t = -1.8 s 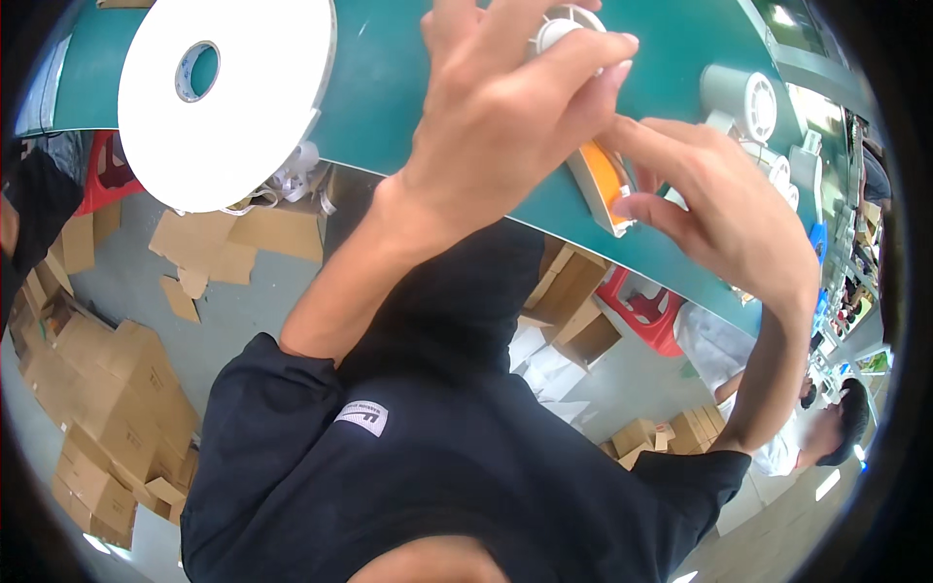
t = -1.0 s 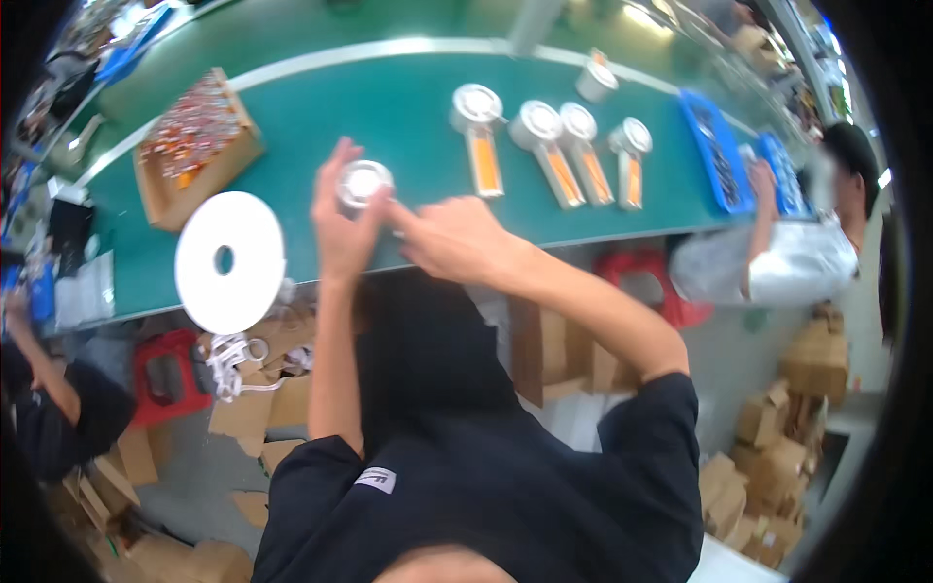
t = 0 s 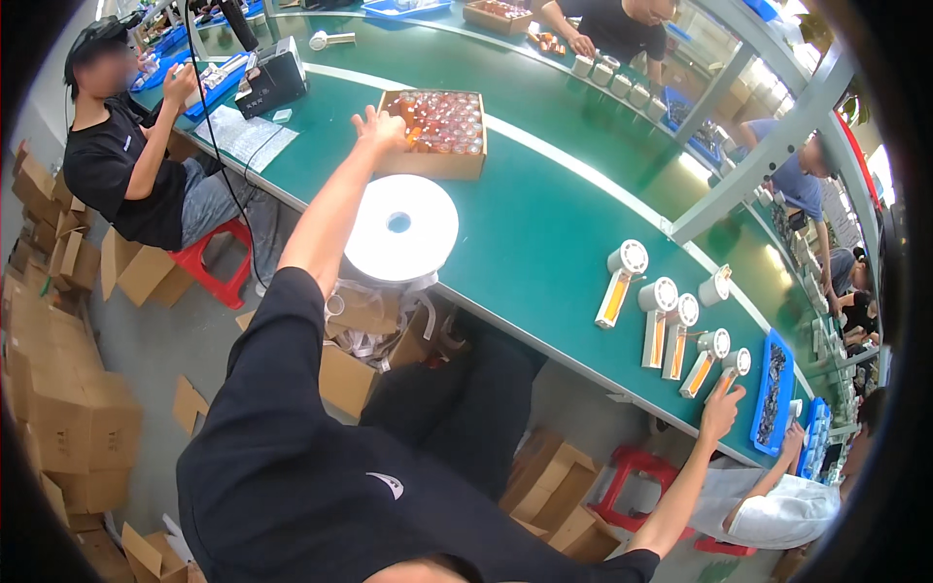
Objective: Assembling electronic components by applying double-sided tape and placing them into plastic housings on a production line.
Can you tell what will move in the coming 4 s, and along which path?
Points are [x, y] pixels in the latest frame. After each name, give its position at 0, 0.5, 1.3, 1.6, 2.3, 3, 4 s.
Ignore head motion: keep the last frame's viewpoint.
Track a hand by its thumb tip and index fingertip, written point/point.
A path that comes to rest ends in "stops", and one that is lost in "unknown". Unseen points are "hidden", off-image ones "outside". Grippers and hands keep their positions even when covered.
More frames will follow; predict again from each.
white double-sided tape roll: [399, 227] [399, 227] [399, 227] [409, 224] [436, 248] [443, 235] [487, 307]
orange battery with wire: [407, 141] [384, 105] [521, 347] [513, 357] [480, 351] [463, 430] [549, 379]
left hand: [405, 143]/[396, 128] [374, 110]/[362, 98] [481, 371]/[505, 361] [378, 283]/[398, 221] [421, 328]/[419, 251] [450, 313]/[431, 228] [458, 389]/[478, 314]
right hand: [724, 379]/[737, 387] [734, 374]/[747, 379] [520, 363]/[531, 324] [514, 363]/[521, 338] [473, 362]/[478, 332] [451, 450]/[461, 414] [534, 384]/[567, 353]

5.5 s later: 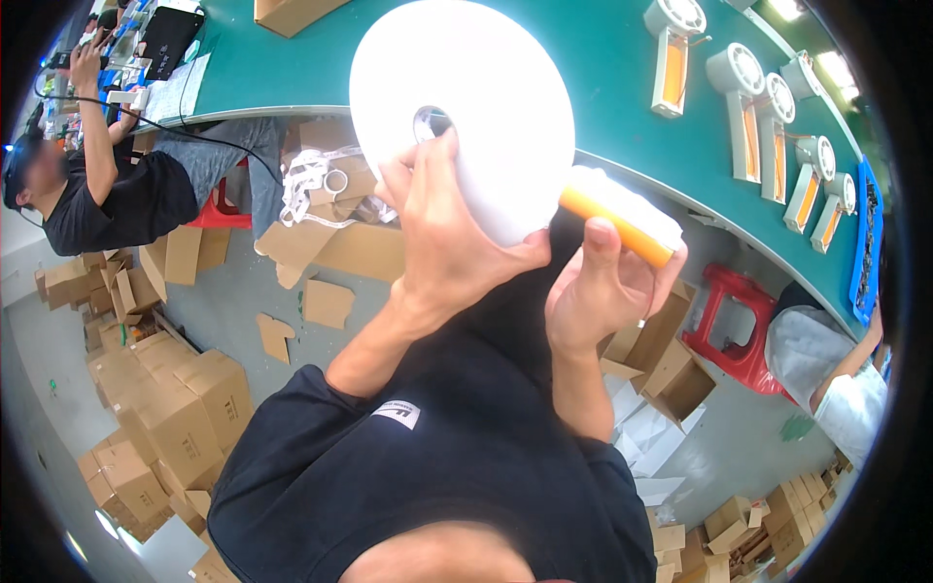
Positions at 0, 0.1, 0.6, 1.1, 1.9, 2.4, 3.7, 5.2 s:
white double-sided tape roll: [461, 121] [479, 124] [479, 157] [418, 143] [440, 131] [332, 73] [338, 85] [338, 85]
orange battery with wire: [620, 220] [630, 230] [580, 251] [635, 175] [601, 233] [642, 177] [537, 42] outside
left hand: [529, 220]/[455, 127] [522, 229]/[466, 136] [497, 281]/[461, 179] [454, 267]/[411, 158] [413, 256]/[441, 162] [371, 161]/[328, 76] outside outside
right hand: [592, 223]/[650, 214] [598, 232]/[662, 223] [504, 254]/[623, 233] [653, 188]/[646, 103] [600, 248]/[580, 155] [652, 175]/[650, 128] [540, 33]/[545, 5] outside

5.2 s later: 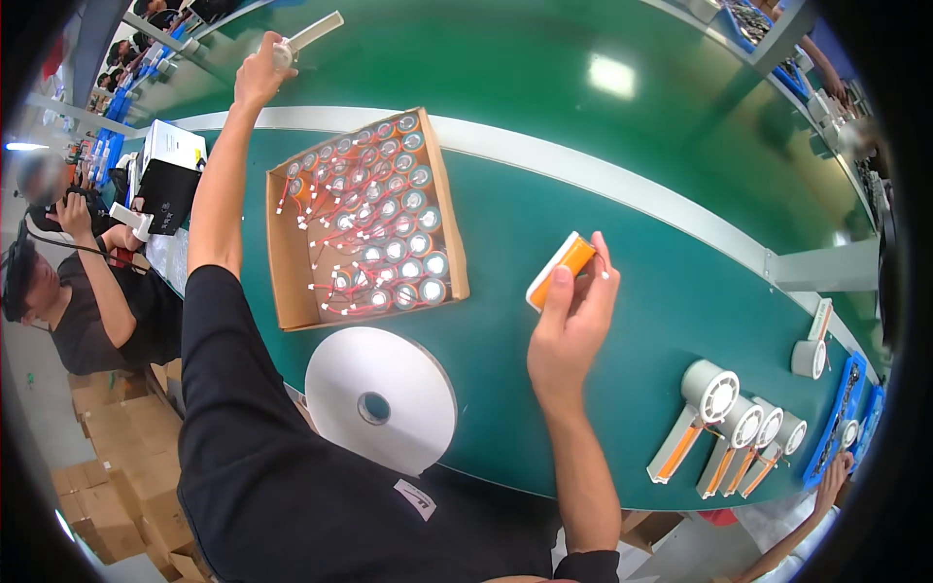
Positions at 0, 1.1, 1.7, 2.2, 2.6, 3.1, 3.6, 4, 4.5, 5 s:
orange battery with wire: [561, 273] [629, 541] [617, 565] [571, 547] [551, 541] [537, 531] [548, 523] [568, 507] [697, 560] [782, 465]
white plastic fan housing: [299, 42] [571, 514] [548, 514] [545, 518] [536, 514] [542, 503] [538, 507] [564, 493] [733, 524] [796, 443]
left hand: [292, 66]/[280, 39] [542, 449]/[566, 408] [568, 443]/[579, 424] [584, 446]/[595, 446] [581, 452]/[589, 443] [583, 441]/[591, 434] [582, 448]/[591, 438] [581, 441]/[597, 429] [566, 431]/[570, 400] [317, 271]/[317, 252]
right hand: [565, 267]/[593, 235] [652, 506]/[672, 477] [649, 520]/[691, 493] [604, 504]/[641, 486] [597, 501]/[627, 481] [577, 496]/[586, 477] [591, 519]/[580, 464] [583, 499]/[581, 453] [696, 513]/[740, 491] [765, 461]/[800, 420]

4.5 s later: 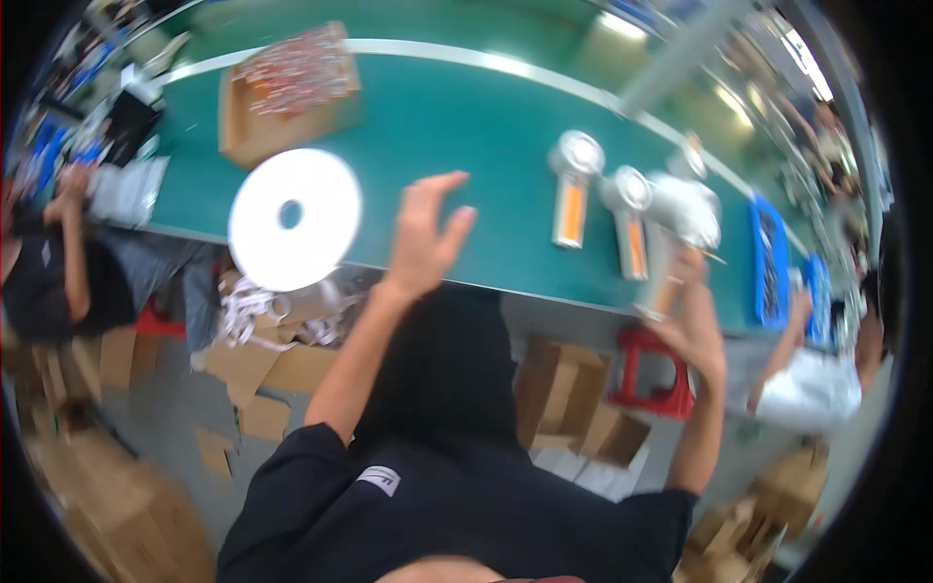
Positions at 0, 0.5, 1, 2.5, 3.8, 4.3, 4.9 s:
white double-sided tape roll: [294, 217] [294, 217] [294, 217] [312, 211] [307, 276] [16, 296] [284, 285]
orange battery with wire: [665, 291] [719, 275] stops
white plastic fan housing: [674, 245] [723, 257] [718, 267] stops
orange battery with wire: hidden hidden hidden [441, 274] [415, 402] [383, 459] [427, 384]
left hand: [466, 212]/[459, 180] [264, 118]/[265, 108] [267, 105]/[262, 96] [313, 265]/[325, 180] [345, 382]/[313, 273] [38, 294]/[15, 283] [351, 353]/[282, 309]
right hand: [644, 307]/[670, 250] [705, 300]/[722, 254] [716, 300]/[737, 271] [435, 274]/[436, 247] [411, 419]/[405, 392] [392, 479]/[380, 453] [421, 403]/[420, 366]

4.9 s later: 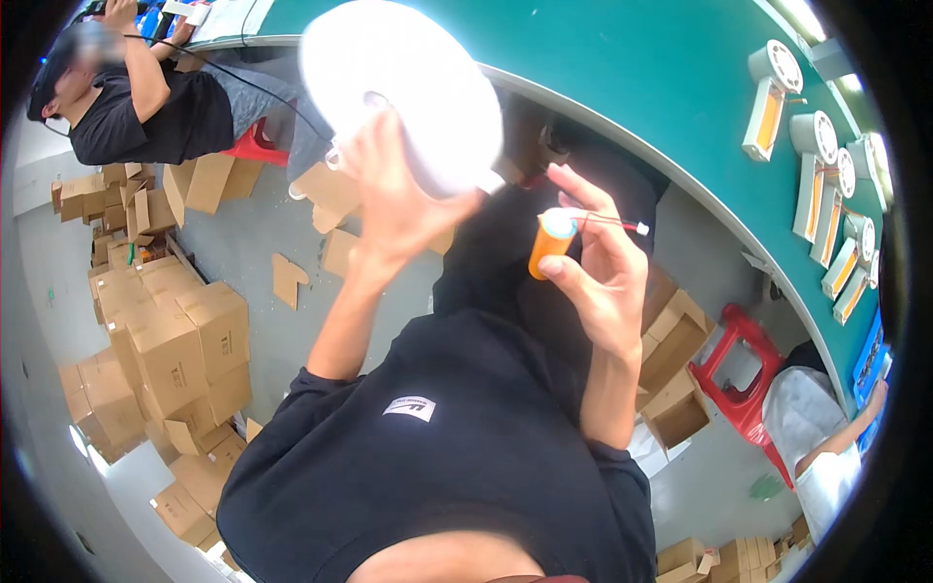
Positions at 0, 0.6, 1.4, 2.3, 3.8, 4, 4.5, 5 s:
white double-sided tape roll: [401, 96] [454, 113] [495, 132] [497, 125] [452, 143] [402, 145] [420, 97] [430, 86]
orange battery with wire: [551, 243] [546, 253] [626, 220] [612, 207] [577, 156] [712, 100] [668, 153] [662, 174]
left hand: [463, 186]/[390, 109] [499, 213]/[446, 119] [517, 240]/[502, 141] [510, 231]/[512, 139] [504, 232]/[448, 163] [478, 229]/[400, 159] [491, 223]/[431, 123] [479, 203]/[452, 119]
right hand: [534, 267]/[550, 217] [537, 271]/[544, 231] [610, 224]/[636, 191] [593, 212]/[613, 177] [548, 148]/[604, 121] [733, 123]/[715, 81] [662, 155]/[718, 149] [621, 178]/[727, 169]

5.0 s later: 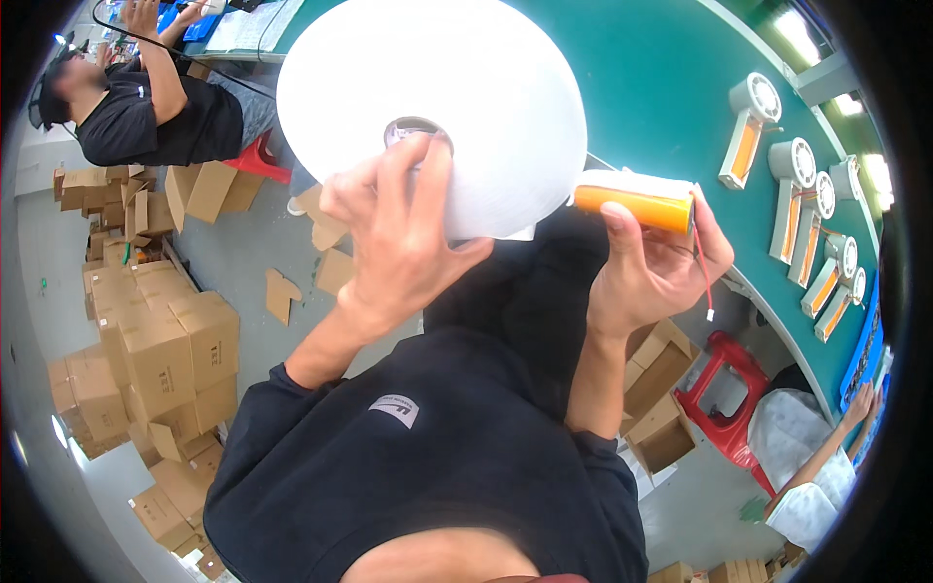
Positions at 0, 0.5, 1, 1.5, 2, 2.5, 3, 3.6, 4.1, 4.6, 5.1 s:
white double-sided tape roll: [432, 120] [437, 107] [446, 54] [464, 61] stops
orange battery with wire: [634, 203] [579, 193] [642, 164] outside [598, 3] outside [752, 106] [723, 175] [751, 157] [718, 151] [709, 148]
white plastic fan housing: hidden hidden outside outside outside outside [658, 43] [679, 94] [674, 100] [667, 110] [669, 112]
left hand: [470, 228]/[449, 151] [408, 178]/[435, 131] [445, 163]/[456, 59] outside outside outside [610, 29]/[604, 5] [674, 106]/[656, 38] [650, 68]/[658, 50] [654, 67]/[664, 56] [657, 70]/[667, 59]
right hand: [596, 207]/[696, 197] [567, 221]/[586, 143] [646, 163]/[664, 129] outside outside outside [772, 121]/[770, 99] [736, 182]/[747, 163] [756, 158]/[776, 142] [717, 157]/[734, 119] [706, 158]/[716, 116]

